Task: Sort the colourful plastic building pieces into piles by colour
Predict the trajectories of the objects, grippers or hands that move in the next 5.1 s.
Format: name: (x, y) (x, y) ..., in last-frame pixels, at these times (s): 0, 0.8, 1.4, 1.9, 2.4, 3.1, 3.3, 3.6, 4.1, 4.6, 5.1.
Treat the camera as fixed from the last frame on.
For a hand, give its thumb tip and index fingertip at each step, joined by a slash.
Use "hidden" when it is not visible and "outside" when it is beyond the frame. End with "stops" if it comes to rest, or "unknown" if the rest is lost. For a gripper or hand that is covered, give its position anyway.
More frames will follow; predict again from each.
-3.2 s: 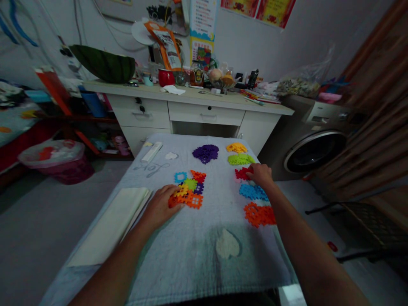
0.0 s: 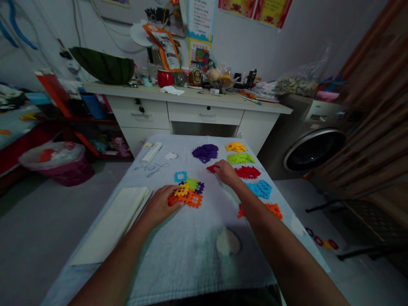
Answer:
lime green plastic building piece: (191, 184) (191, 184) (191, 186) (194, 185) (211, 172) hidden hidden hidden hidden hidden hidden
purple plastic building piece: (199, 187) (199, 187) (199, 187) (199, 187) (199, 187) (199, 187) (199, 187) (199, 187) (197, 186) (204, 183) (208, 161)
right hand: (215, 168)/(214, 172) (226, 173)/(225, 170) (195, 192)/(191, 188) (196, 186)/(196, 188) (214, 168)/(212, 171) unknown

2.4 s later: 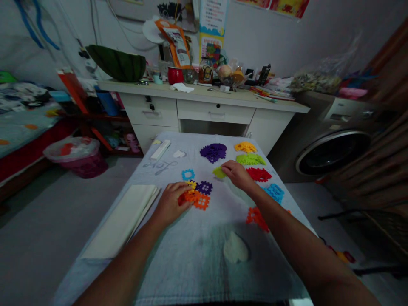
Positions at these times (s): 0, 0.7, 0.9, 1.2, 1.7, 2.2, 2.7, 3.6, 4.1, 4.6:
purple plastic building piece: (204, 187) (204, 187) (204, 187) (204, 187) (204, 187) (212, 184) (217, 162) hidden hidden hidden
yellow plastic building piece: (191, 185) (191, 185) (191, 185) (191, 185) (191, 185) (191, 185) (191, 185) (191, 178) (193, 177) (201, 166)

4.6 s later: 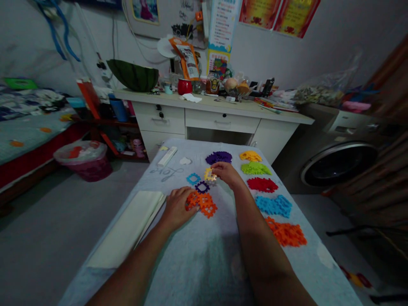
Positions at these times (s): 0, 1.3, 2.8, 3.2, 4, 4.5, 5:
purple square frame piece: (202, 187) (202, 187) (225, 167) (222, 164) (220, 164) hidden hidden

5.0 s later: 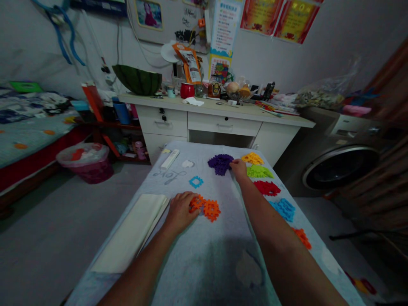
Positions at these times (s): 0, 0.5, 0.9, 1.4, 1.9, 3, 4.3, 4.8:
light blue square frame piece: (196, 182) (196, 182) (196, 182) (196, 182) (196, 182) (282, 203) hidden hidden
right hand: (231, 165)/(231, 164) (229, 169)/(226, 166) (222, 173)/(226, 168) (222, 172)/(221, 168) (195, 187)/(197, 177) (287, 200)/(282, 200) (212, 223)/(212, 204) (215, 220)/(215, 202)

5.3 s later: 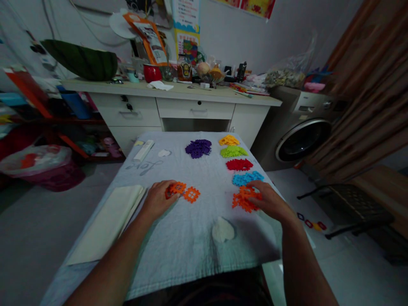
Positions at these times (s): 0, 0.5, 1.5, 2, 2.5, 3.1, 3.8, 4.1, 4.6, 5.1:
small bunch of orange building pieces: (250, 195) (262, 199) hidden hidden hidden hidden hidden hidden hidden hidden
orange plastic building piece: (191, 195) (191, 195) (191, 195) (191, 194) (244, 200) hidden hidden hidden hidden hidden
orange plastic building piece: (178, 187) (178, 187) (178, 187) (178, 187) (178, 187) (178, 187) (178, 189) (208, 188) (247, 200) hidden
left hand: (179, 193)/(178, 185) (180, 194)/(178, 185) (179, 195)/(178, 186) (179, 194)/(177, 186) (178, 195)/(177, 186) (178, 195)/(178, 186) (170, 200)/(172, 183) (171, 199)/(172, 184) (174, 199)/(174, 185) (168, 190)/(171, 183)
right hand: (249, 197)/(245, 187) (258, 205)/(253, 192) (225, 208)/(221, 196) (194, 200)/(192, 197) (241, 194)/(238, 196) (231, 195)/(229, 189) (181, 195)/(180, 185) (212, 194)/(205, 186) (254, 206)/(243, 194) (201, 209)/(196, 194)

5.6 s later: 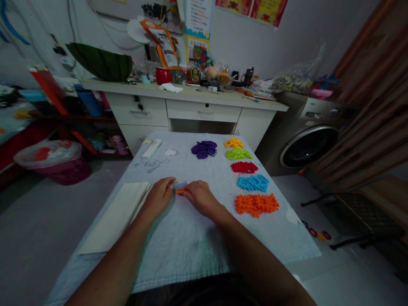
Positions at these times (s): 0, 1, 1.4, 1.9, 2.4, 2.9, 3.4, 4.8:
orange plastic building piece: (180, 192) (254, 199) hidden hidden hidden hidden hidden hidden
pile of orange building pieces: (257, 204) (257, 204) (257, 204) (257, 204) (257, 204) (257, 204) (259, 202) (207, 174)
left hand: (172, 187)/(177, 181) (178, 190)/(178, 183) (178, 191)/(178, 184) (179, 190)/(178, 184) (179, 191)/(178, 184) (190, 199)/(187, 183) (240, 240)/(241, 198) (196, 185)/(194, 165)
right hand: (183, 195)/(184, 193) (255, 194)/(252, 196) (253, 195)/(249, 191) (202, 214)/(198, 201) (202, 214)/(198, 201) (263, 192)/(262, 186) (263, 198)/(266, 193) (211, 168)/(208, 165)

